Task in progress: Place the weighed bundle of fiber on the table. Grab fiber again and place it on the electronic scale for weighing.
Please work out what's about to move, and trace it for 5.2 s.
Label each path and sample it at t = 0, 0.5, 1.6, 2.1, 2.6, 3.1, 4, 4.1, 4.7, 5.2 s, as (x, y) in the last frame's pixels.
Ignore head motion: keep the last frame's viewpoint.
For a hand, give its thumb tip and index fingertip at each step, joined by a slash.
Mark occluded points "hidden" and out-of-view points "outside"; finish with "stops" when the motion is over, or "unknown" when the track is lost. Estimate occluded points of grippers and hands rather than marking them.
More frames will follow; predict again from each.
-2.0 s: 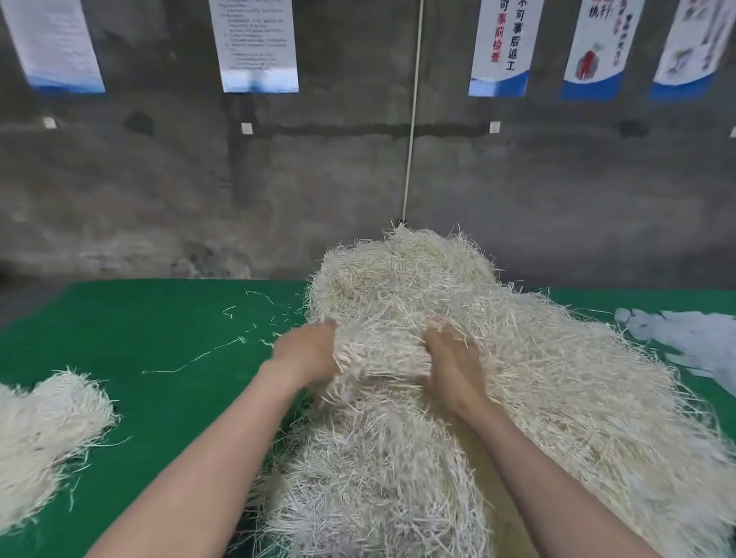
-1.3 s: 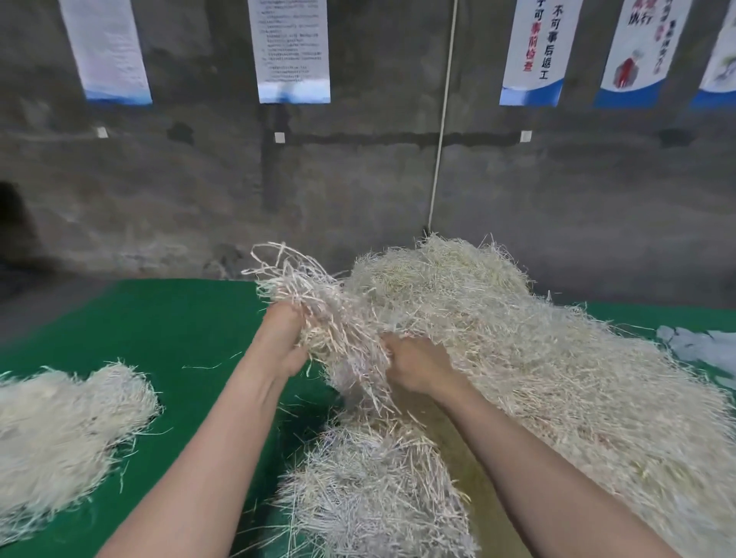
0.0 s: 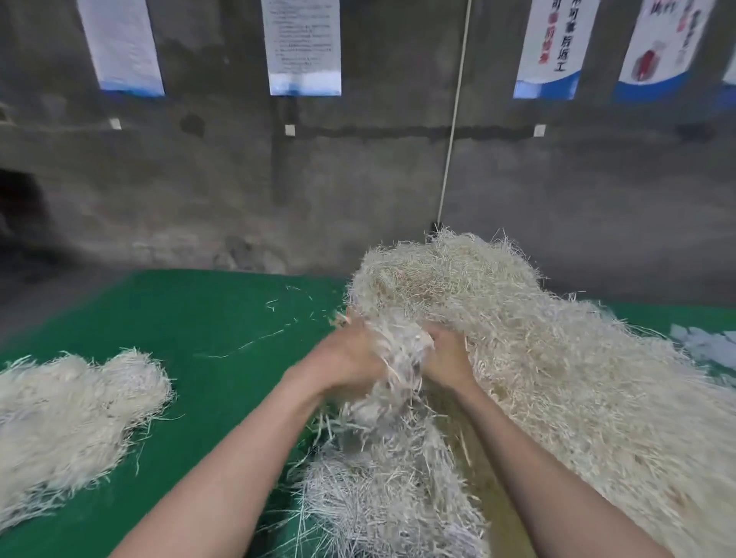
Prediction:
bundle of pale straw fiber: (389, 354) (384, 310) (377, 317) (273, 484) outside outside outside stops
left hand: (359, 372)/(371, 355) (379, 292)/(395, 286) (300, 300)/(287, 287) (276, 466)/(256, 439) outside/(318, 541) outside outside outside outside (407, 448)/(410, 442)
right hand: (425, 357)/(406, 333) (467, 386)/(483, 360) (391, 296)/(397, 308) (261, 504)/(291, 445) outside outside outside/(364, 554) outside/(363, 555) outside/(356, 554) (426, 439)/(431, 408)

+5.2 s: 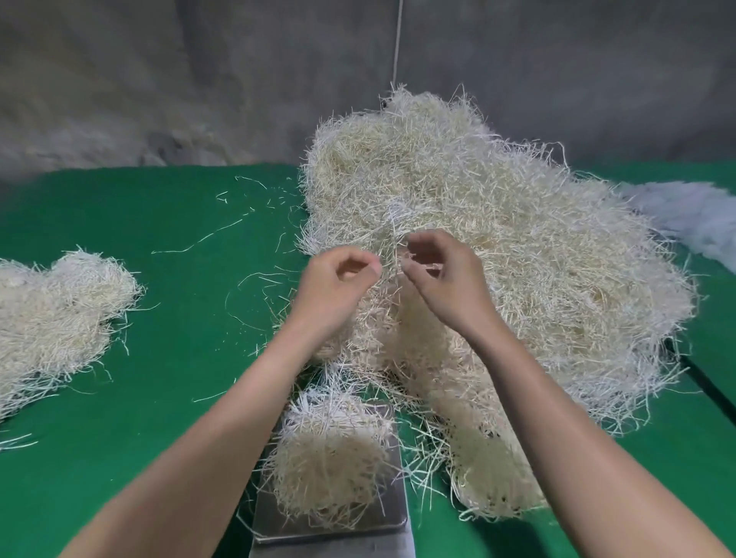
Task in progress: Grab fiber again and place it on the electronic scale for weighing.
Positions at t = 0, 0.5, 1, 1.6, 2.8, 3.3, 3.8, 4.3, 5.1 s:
small tuft of pale straw fiber: hidden hidden (486, 129) (376, 142) (317, 140) (313, 172) (278, 181) (291, 300) hidden
left hand: (383, 265)/(385, 259) (424, 194)/(440, 178) (426, 161)/(415, 136) (402, 103)/(397, 108) (331, 151)/(339, 155) (330, 159)/(328, 165) (287, 201)/(262, 121) (261, 289)/(283, 281) (313, 431)/(309, 393)
right hand: (399, 259)/(401, 235) (468, 257)/(457, 194) (485, 137)/(500, 102) (399, 199)/(408, 161) (453, 200)/(452, 200) (441, 177)/(425, 142) (228, 134)/(215, 164) (278, 289)/(293, 268) (360, 432)/(367, 430)

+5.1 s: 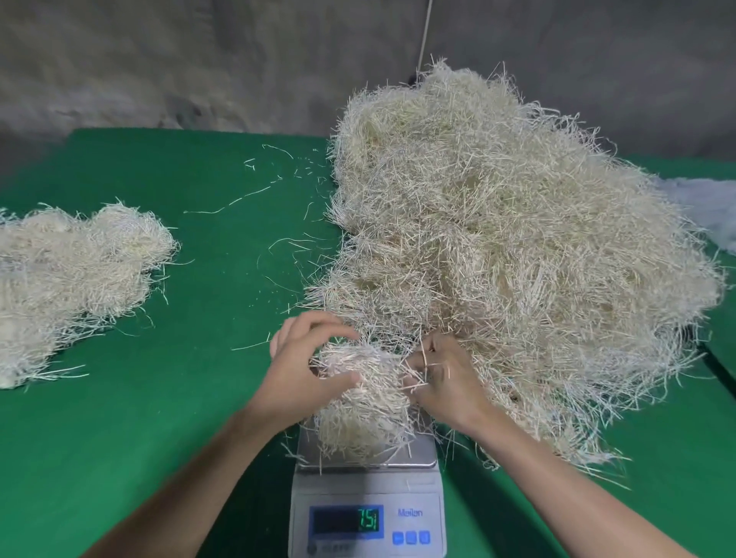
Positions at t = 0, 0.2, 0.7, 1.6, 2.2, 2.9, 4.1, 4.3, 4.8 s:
bundle of pale straw fiber: (362, 403) (365, 407) (367, 401) (367, 401) (367, 401) (354, 325) (366, 292) (377, 266) (363, 290)
left hand: (364, 371)/(363, 336) (350, 368)/(350, 366) (352, 355)/(347, 329) (316, 297)/(331, 291) (322, 308)/(333, 306) (300, 305)/(312, 307) (360, 212)/(382, 231) (341, 198)/(359, 217) (350, 256)/(370, 258)
right hand: (398, 381)/(407, 378) (399, 382)/(400, 383) (412, 358)/(409, 299) (399, 323)/(391, 294) (378, 353)/(370, 307) (359, 347)/(354, 289) (362, 231)/(357, 214) (400, 213)/(391, 226) (339, 242)/(352, 198)

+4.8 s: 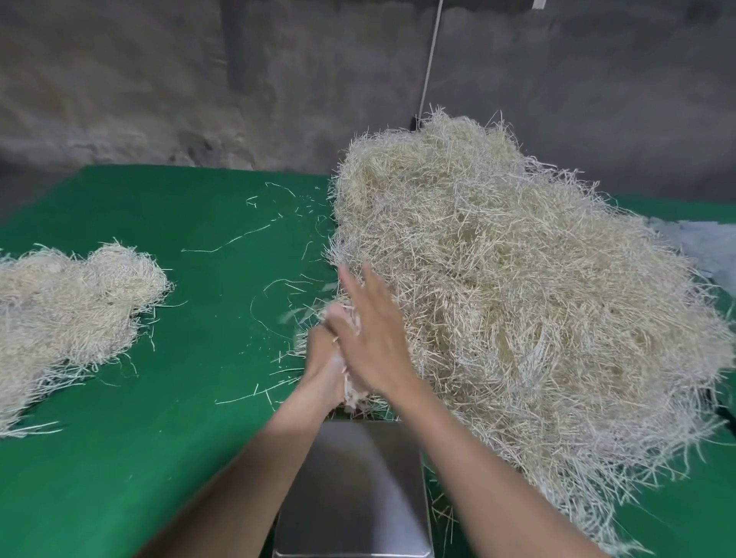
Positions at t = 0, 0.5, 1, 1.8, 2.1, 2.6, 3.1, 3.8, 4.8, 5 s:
bundle of pale straw fiber: (351, 357) (359, 344) (355, 351) (387, 315) (389, 346) (342, 320) (361, 322) (307, 331) (59, 380) (50, 386)
left hand: (341, 313)/(362, 314) (363, 293)/(358, 287) (353, 301)/(374, 314) (359, 283)/(385, 302) (367, 306)/(384, 328) (300, 282)/(319, 301) (326, 294)/(351, 300) (323, 335)/(305, 327) (60, 378)/(50, 361) (48, 375)/(34, 353)
right hand: (326, 306)/(341, 258) (371, 282)/(352, 298) (345, 294)/(355, 246) (419, 285)/(408, 277) (401, 291)/(394, 307) (343, 402)/(383, 318) (387, 287)/(392, 298) (329, 297)/(333, 301) (151, 434)/(152, 401) (154, 435)/(153, 399)

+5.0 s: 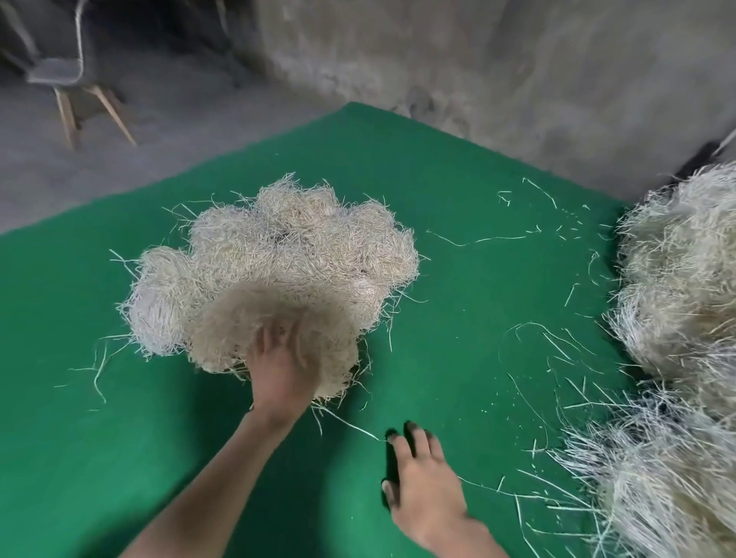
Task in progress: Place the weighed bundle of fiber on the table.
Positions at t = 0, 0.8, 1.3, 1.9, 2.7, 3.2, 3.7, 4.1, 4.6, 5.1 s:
bundle of pale straw fiber: (305, 351) (294, 331) hidden hidden hidden hidden hidden hidden hidden hidden
left hand: (312, 344)/(308, 312) (317, 369)/(329, 328) outside outside outside outside outside outside outside unknown
right hand: (379, 472)/(385, 420) (408, 464)/(404, 425) outside outside outside outside outside outside outside unknown

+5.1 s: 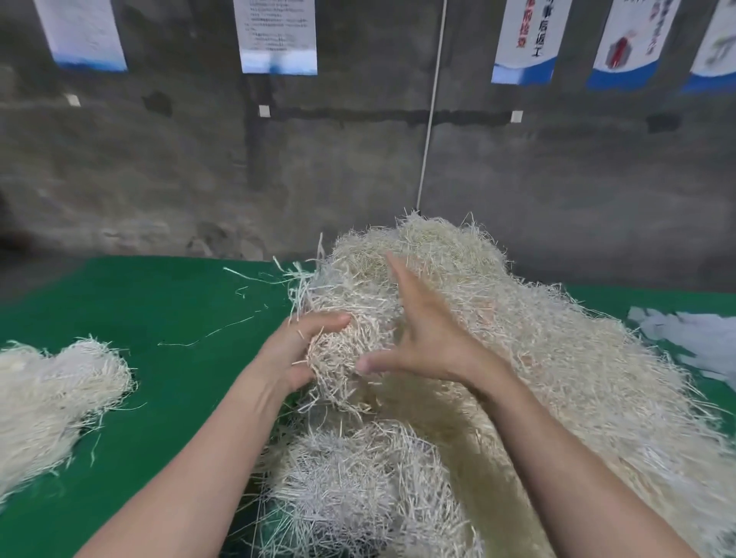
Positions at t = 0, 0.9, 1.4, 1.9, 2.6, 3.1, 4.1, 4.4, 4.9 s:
bundle of pale straw fiber: (345, 345) (347, 357) (362, 339) (372, 326) (330, 336) (336, 332) (336, 286) (320, 304) hidden
left hand: (357, 317)/(351, 310) (339, 305)/(332, 306) (349, 310)/(346, 297) (340, 333)/(352, 296) (295, 327)/(283, 302) (336, 304)/(337, 289) (308, 294)/(316, 274) (297, 298)/(307, 295) unknown
right hand: (349, 372)/(374, 259) (472, 395)/(477, 346) (409, 319)/(403, 305) (441, 361)/(428, 348) (438, 399)/(442, 367) (380, 344)/(376, 348) (359, 333)/(393, 248) (385, 346)/(379, 344) (422, 401)/(424, 371)

